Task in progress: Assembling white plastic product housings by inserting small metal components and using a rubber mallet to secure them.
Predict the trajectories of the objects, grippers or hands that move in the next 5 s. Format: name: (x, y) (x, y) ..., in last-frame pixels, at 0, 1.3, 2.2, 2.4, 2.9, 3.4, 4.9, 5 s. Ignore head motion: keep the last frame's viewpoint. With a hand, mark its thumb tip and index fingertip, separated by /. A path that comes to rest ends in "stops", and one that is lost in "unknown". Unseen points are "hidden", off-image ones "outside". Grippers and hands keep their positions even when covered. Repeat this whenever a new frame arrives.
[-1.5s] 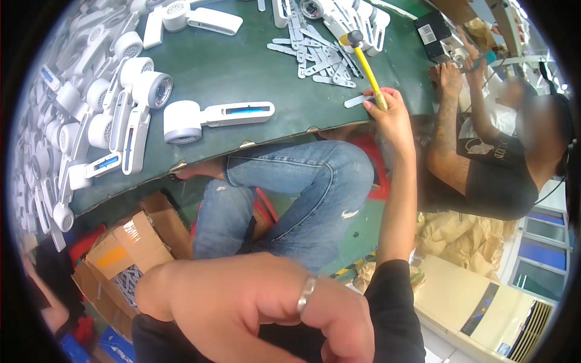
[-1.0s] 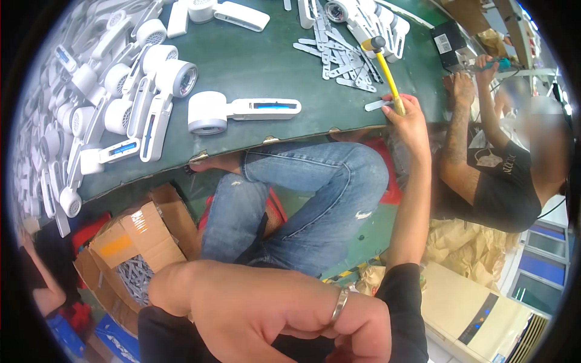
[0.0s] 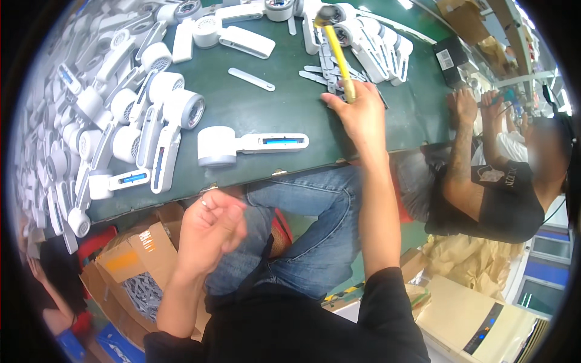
yellow rubber mallet: (338, 51) (359, 94) (299, 100) (296, 110) (317, 113) (308, 101) (321, 176) (329, 176)
white handheld fan housing: (248, 143) (248, 143) (249, 145) (263, 147) (265, 145) (254, 141) (261, 138) (260, 138)
thin gray cover strip: hidden (288, 142) (273, 142) (277, 147) (282, 147) (266, 141) (279, 139) (281, 140)
left hand: (237, 207)/(238, 207) (261, 149)/(250, 133) (258, 153)/(254, 119) (258, 156)/(256, 135) (260, 158)/(258, 143) (243, 152)/(242, 136) (261, 148)/(271, 138) (260, 148)/(270, 138)
right hand: (329, 95)/(344, 85) (319, 151)/(315, 139) (298, 149)/(296, 141) (298, 153)/(296, 144) (304, 141)/(291, 147) (287, 137)/(282, 141) (326, 224)/(332, 190) (333, 227)/(339, 192)

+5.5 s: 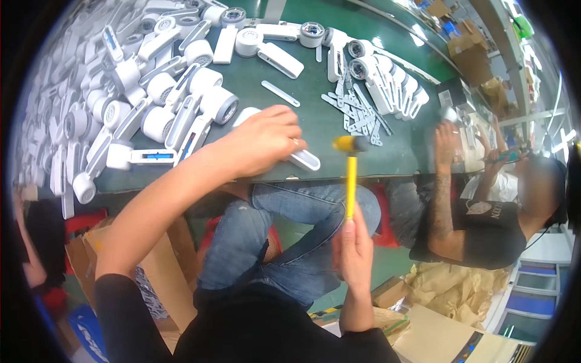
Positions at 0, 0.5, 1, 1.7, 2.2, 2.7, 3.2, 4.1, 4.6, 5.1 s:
yellow rubber mallet: (351, 181) (338, 176) (337, 164) (302, 170) (402, 146) (402, 141) (453, 154) (465, 138) (387, 120) (330, 143)
white handheld fan housing: (286, 148) (299, 136) (298, 132) (300, 131) (240, 153) (36, 211) hidden hidden hidden hidden
white handheld fan housing: hidden (424, 111) (424, 111) (424, 111) hidden hidden hidden (447, 124) (350, 155) (328, 147)
thin gray cover strip: (304, 158) (283, 143) (283, 137) (273, 142) (227, 163) hidden hidden hidden hidden hidden
left hand: (284, 154)/(300, 146) (271, 164)/(279, 144) (270, 155)/(279, 141) (272, 156)/(261, 111) (219, 188)/(216, 177) (39, 217)/(36, 220) (39, 205)/(36, 198) (152, 204)/(153, 220) (313, 166)/(327, 143) (321, 176)/(324, 138)
right hand: (346, 222)/(349, 197) (341, 231)/(347, 202) (327, 222)/(336, 189) (312, 225)/(315, 193) (392, 190)/(399, 169) (394, 178)/(401, 164) (403, 170)/(402, 168) (436, 148)/(440, 145) (336, 168)/(339, 141) (316, 161)/(324, 141)

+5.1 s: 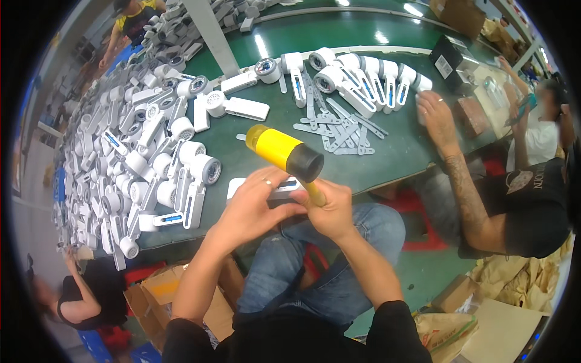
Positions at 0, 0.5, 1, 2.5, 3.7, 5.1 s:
yellow rubber mallet: (300, 174) (415, 128) (409, 128) (311, 146) (329, 215) (347, 202)
white handheld fan housing: (268, 188) (259, 192) (259, 192) (251, 190) (253, 195) (265, 182)
thin gray cover strip: hidden (309, 129) (322, 129) (277, 189) (282, 190) (273, 184)
left hand: (298, 208)/(292, 171) (302, 168)/(300, 154) (307, 135)/(311, 131) (266, 201)/(261, 189) (273, 195)/(281, 188) (271, 202)/(273, 186)
right hand: (292, 195)/(294, 175) (379, 145)/(375, 142) (376, 149)/(372, 146) (296, 185)/(296, 187) (340, 261)/(346, 230) (338, 265)/(347, 230)

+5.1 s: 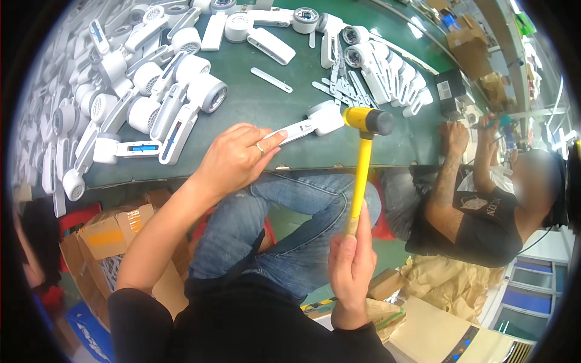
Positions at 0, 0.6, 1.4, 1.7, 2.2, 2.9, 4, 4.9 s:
yellow rubber mallet: (362, 172) (325, 158) (334, 170) (320, 171) (295, 171) (426, 117) (333, 92) (303, 96)
white handheld fan housing: (304, 127) (303, 127) (300, 129) (295, 130) (305, 128) (302, 127) (42, 205) hidden
white handheld fan housing: (418, 103) (418, 103) (418, 103) (418, 103) (418, 103) (418, 103) (281, 121) (251, 130)
thin gray cover strip: (289, 132) (289, 132) (283, 134) (280, 136) (277, 136) (285, 132) hidden hidden
left hand: (273, 151)/(285, 134) (273, 150)/(284, 134) (274, 147)/(261, 92) (275, 147)/(256, 90) (277, 149)/(249, 88) (266, 151)/(276, 130) (54, 236)/(40, 231) (32, 189)/(26, 182)
right hand: (340, 233)/(355, 199) (328, 215)/(339, 185) (323, 222)/(329, 190) (316, 223)/(323, 189) (306, 218)/(311, 189) (401, 140)/(404, 139) (320, 140)/(321, 129) (299, 150)/(302, 129)

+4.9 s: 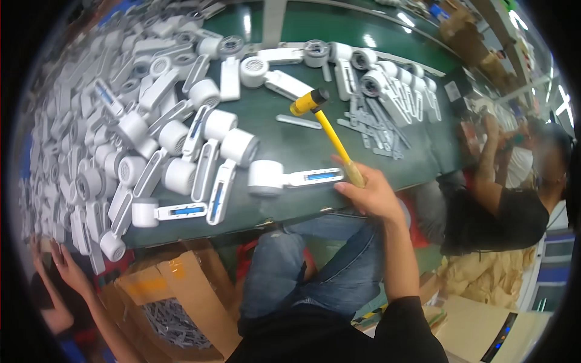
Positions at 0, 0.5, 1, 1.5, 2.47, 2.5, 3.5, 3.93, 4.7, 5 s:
yellow rubber mallet: (331, 134) (409, 127) (402, 126) (402, 128) (329, 130) (322, 134) (338, 127) (376, 192) (372, 196) (395, 193)
white handheld fan housing: (292, 178) (295, 178) (295, 178) (295, 178) (293, 177) (293, 177) (304, 171) (308, 173) (309, 170) (325, 189)
thin gray cover strip: hidden (362, 126) (362, 130) (332, 103) (295, 125) stops
thin gray cover strip: (388, 153) (380, 151) (381, 152) (385, 156) (313, 175) (311, 174) (317, 170) (326, 171) (327, 170) (340, 203)
left hand: (61, 247)/(52, 240) (329, 129)/(341, 115) (362, 114)/(364, 109) (331, 107)/(321, 104) (297, 184)/(300, 148) (297, 183)/(300, 149) (306, 179)/(320, 173) (308, 179)/(321, 172) (310, 178)/(322, 171) (325, 198)/(333, 190)
right hand: (338, 188)/(335, 166) (383, 158)/(382, 152) (380, 160)/(377, 155) (380, 165)/(375, 154) (334, 175)/(330, 170) (333, 175)/(329, 170) (329, 166)/(325, 168) (384, 241)/(382, 213) (379, 243)/(381, 215) (395, 239)/(392, 216)

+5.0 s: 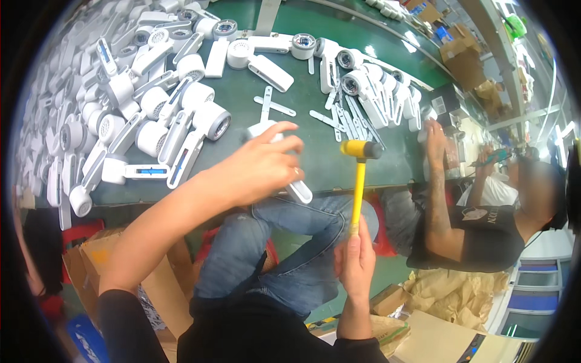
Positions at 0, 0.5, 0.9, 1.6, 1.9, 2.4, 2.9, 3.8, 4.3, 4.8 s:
yellow rubber mallet: (359, 188) (337, 191) (327, 183) (301, 186) (288, 186) (372, 166) (399, 174) (409, 166) (399, 164) (440, 120)
white handheld fan housing: (284, 171) (298, 152) (297, 152) (301, 152) (287, 153) (283, 156) (294, 156) (29, 230) hidden hidden
thin gray cover strip: (298, 188) (282, 158) (282, 157) (272, 160) (258, 161) (260, 162) hidden hidden hidden hidden
left hand: (283, 180)/(293, 174) (266, 178)/(278, 159) (266, 173)/(277, 157) (267, 173)/(272, 139) (251, 171)/(244, 129) (248, 177)/(246, 137) (255, 165)/(256, 147) (32, 245)/(29, 247) (35, 212)/(35, 214) (62, 233)/(69, 243)
right hand: (353, 235)/(353, 212) (338, 240)/(342, 215) (325, 233)/(335, 204) (310, 238)/(317, 207) (305, 235)/(312, 204) (353, 205)/(360, 189) (367, 205)/(370, 192) (377, 194)/(379, 183) (367, 197)/(373, 182) (425, 138)/(429, 141)

